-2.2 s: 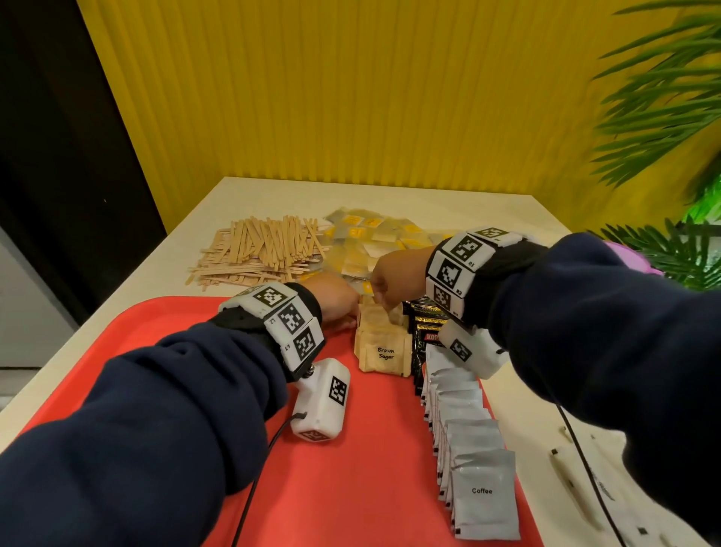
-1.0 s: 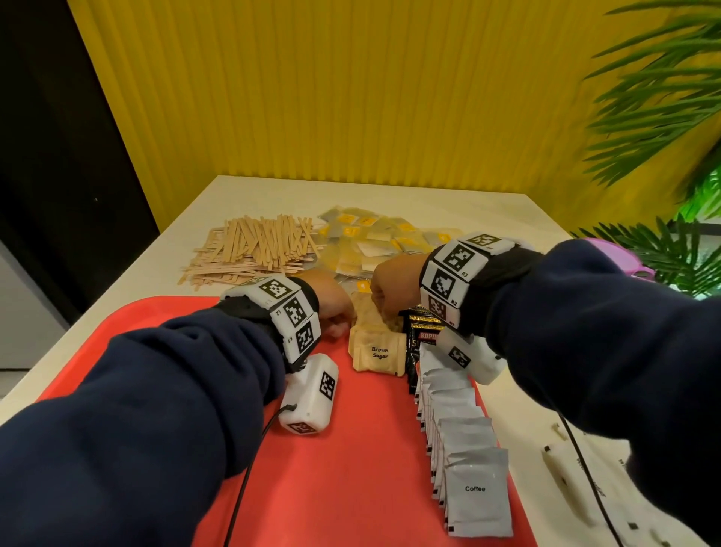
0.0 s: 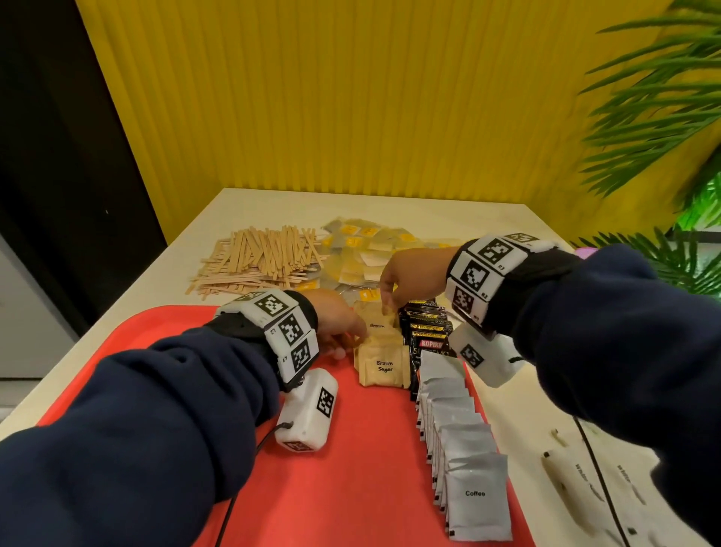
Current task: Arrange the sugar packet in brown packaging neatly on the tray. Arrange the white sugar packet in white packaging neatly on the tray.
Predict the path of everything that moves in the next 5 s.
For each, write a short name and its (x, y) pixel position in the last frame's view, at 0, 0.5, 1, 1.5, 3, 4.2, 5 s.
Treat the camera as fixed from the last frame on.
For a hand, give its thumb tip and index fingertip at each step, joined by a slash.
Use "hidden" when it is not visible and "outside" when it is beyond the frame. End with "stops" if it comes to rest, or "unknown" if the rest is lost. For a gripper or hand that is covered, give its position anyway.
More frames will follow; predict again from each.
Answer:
stack of white sugar packets: (594, 487) (594, 487) (594, 487) (594, 487) (594, 487) (594, 487) (678, 463)
left hand: (365, 336)/(355, 341) (401, 350)/(389, 349) (448, 424)/(423, 394) (418, 460)/(419, 444) (374, 373)/(353, 332) (402, 361)/(372, 315) (698, 525)/(686, 498)
right hand: (386, 301)/(385, 304) (448, 323)/(449, 329) (454, 368)/(434, 344) (495, 434)/(461, 389) (496, 368)/(478, 335) (596, 474)/(598, 415) (658, 454)/(681, 461)

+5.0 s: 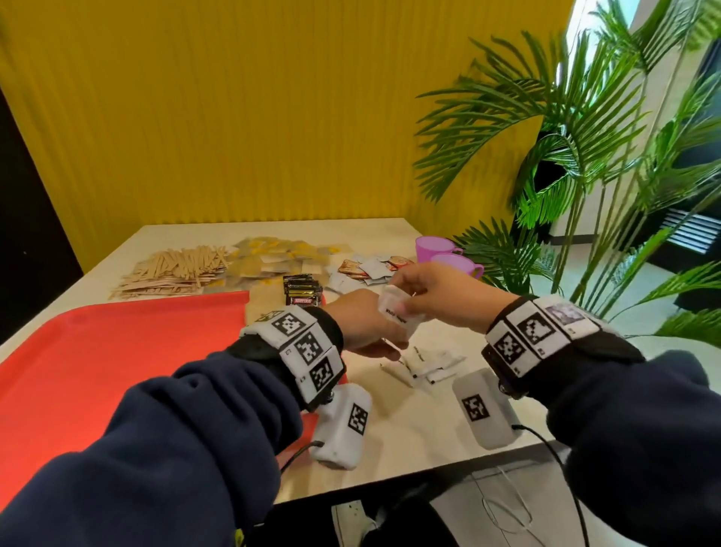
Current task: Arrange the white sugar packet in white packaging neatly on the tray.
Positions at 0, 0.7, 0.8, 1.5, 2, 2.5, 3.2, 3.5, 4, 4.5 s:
stack of white sugar packets: (399, 309) (393, 296) (390, 301) (391, 302) (375, 301) (399, 297) (387, 292) (376, 302) (390, 294) (380, 294)
white sugar packet: hidden (411, 347) (417, 344) (392, 308) hidden hidden hidden hidden hidden hidden
white sugar packet: hidden hidden hidden hidden (410, 341) (399, 304) hidden hidden hidden hidden
white sugar packet: hidden hidden hidden hidden hidden (442, 349) (433, 344) (427, 312) (403, 300) hidden
left hand: (408, 336)/(407, 327) (389, 304)/(391, 303) (386, 305)/(390, 306) (401, 316)/(405, 313) (393, 312)/(384, 313) (416, 318)/(418, 312) (402, 309)/(401, 309) (385, 309)/(384, 310) (410, 296)/(415, 300) (396, 306)/(399, 304)
right hand: (390, 307)/(386, 299) (415, 350)/(431, 346) (418, 335)/(425, 336) (400, 301)/(409, 301) (415, 346)/(427, 340) (405, 306)/(408, 299) (432, 355)/(436, 333) (428, 308)/(426, 293) (406, 293)/(407, 278) (395, 281)/(402, 279)

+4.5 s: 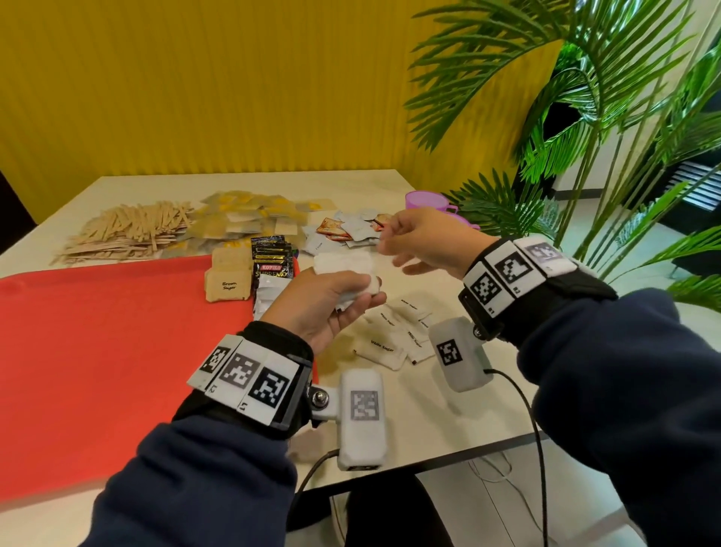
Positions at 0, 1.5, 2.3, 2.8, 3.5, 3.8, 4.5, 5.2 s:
stack of white sugar packets: (345, 268) (337, 263) (322, 257) (324, 253) (327, 253) (325, 257) stops
white sugar packet: (381, 351) (384, 350) (392, 252) hidden hidden hidden hidden hidden
white sugar packet: hidden hidden (422, 326) (422, 326) (427, 325) (384, 237) hidden hidden
left hand: (371, 279)/(375, 276) (346, 248)/(343, 231) (358, 253)/(348, 240) (354, 258)/(344, 239) (358, 256)/(345, 234) (328, 208)/(346, 228) (349, 265)/(339, 244) (344, 229)/(344, 233)
right hand: (373, 247)/(381, 244) (383, 350)/(405, 340) (394, 239)/(396, 235) (369, 263)/(390, 271) (418, 318)/(420, 300) (400, 238)/(410, 235) (390, 334)/(382, 298) (391, 332)/(388, 308)

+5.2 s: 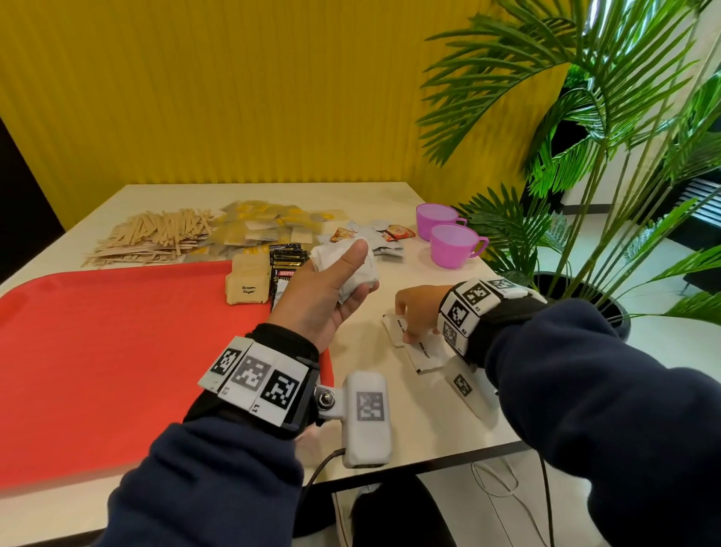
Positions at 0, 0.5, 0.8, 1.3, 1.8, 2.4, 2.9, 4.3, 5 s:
stack of white sugar packets: (344, 265) (346, 269) (347, 268) (348, 263) (343, 264) (373, 296) (397, 335) (428, 415) (423, 415)
white sugar packet: (397, 328) (393, 269) (379, 250) hidden hidden hidden hidden hidden hidden
white sugar packet: (427, 356) (427, 356) (427, 356) (431, 359) (428, 363) (391, 302) hidden hidden hidden
left hand: (363, 238)/(361, 241) (350, 234)/(358, 242) (375, 239)/(374, 239) (372, 266)/(365, 253) (369, 269)/(362, 257) (396, 297)/(400, 290) (420, 382)/(431, 340) (400, 428)/(418, 378) (404, 436)/(412, 377)
right hand: (402, 337)/(399, 315) (394, 264)/(392, 249) (376, 248)/(383, 238) (412, 348)/(421, 324) (417, 360)/(419, 336) (386, 296)/(369, 270) (378, 341)/(371, 334) (424, 441)/(420, 365) (427, 441)/(414, 395)

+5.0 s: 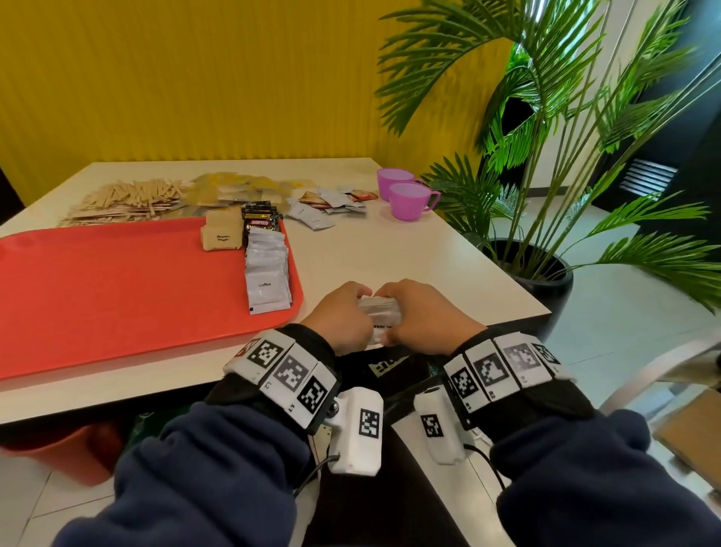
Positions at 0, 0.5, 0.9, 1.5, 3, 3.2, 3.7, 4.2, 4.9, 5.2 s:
stack of white sugar packets: (380, 316) (363, 251) (255, 185) (214, 233) (222, 256) (227, 257) (231, 262) (231, 265) (229, 271) (230, 271)
left hand: (364, 330)/(371, 290) (358, 270)/(365, 237) (232, 208)/(253, 195) (195, 234)/(202, 228) (196, 266)/(197, 269) (186, 249)/(188, 258) (195, 250)/(203, 250) (202, 258)/(211, 249) (212, 255)/(219, 248) (206, 247)/(199, 211)
right hand: (383, 334)/(372, 303) (359, 266)/(349, 233) (255, 202)/(254, 183) (221, 238)/(227, 235) (218, 255)/(202, 261) (221, 223)/(212, 210) (229, 247)/(226, 228) (221, 252)/(213, 223) (217, 264)/(225, 232) (216, 272)/(220, 237)

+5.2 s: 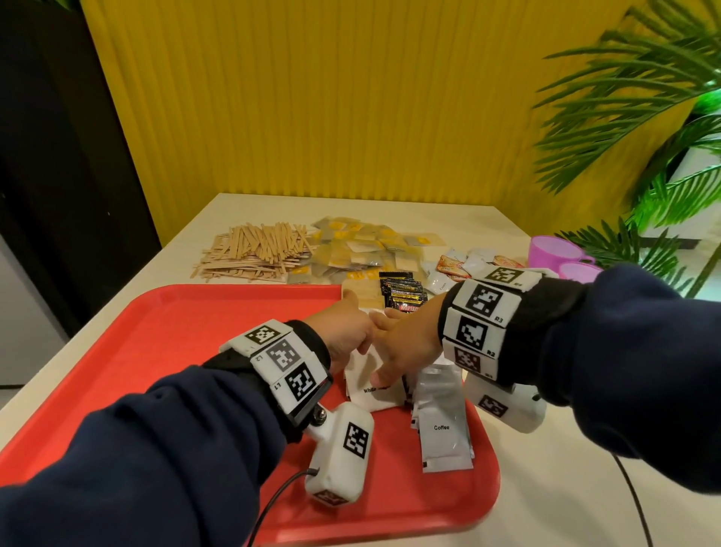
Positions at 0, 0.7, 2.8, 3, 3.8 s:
left hand: (357, 345)/(343, 287) (333, 373)/(336, 360) (332, 329)/(329, 330) (342, 317)/(348, 318) (350, 326)/(348, 318)
right hand: (368, 383)/(364, 323) (376, 387)/(377, 331) (413, 289)/(412, 299) (416, 305)/(419, 314) (425, 320)/(424, 330)

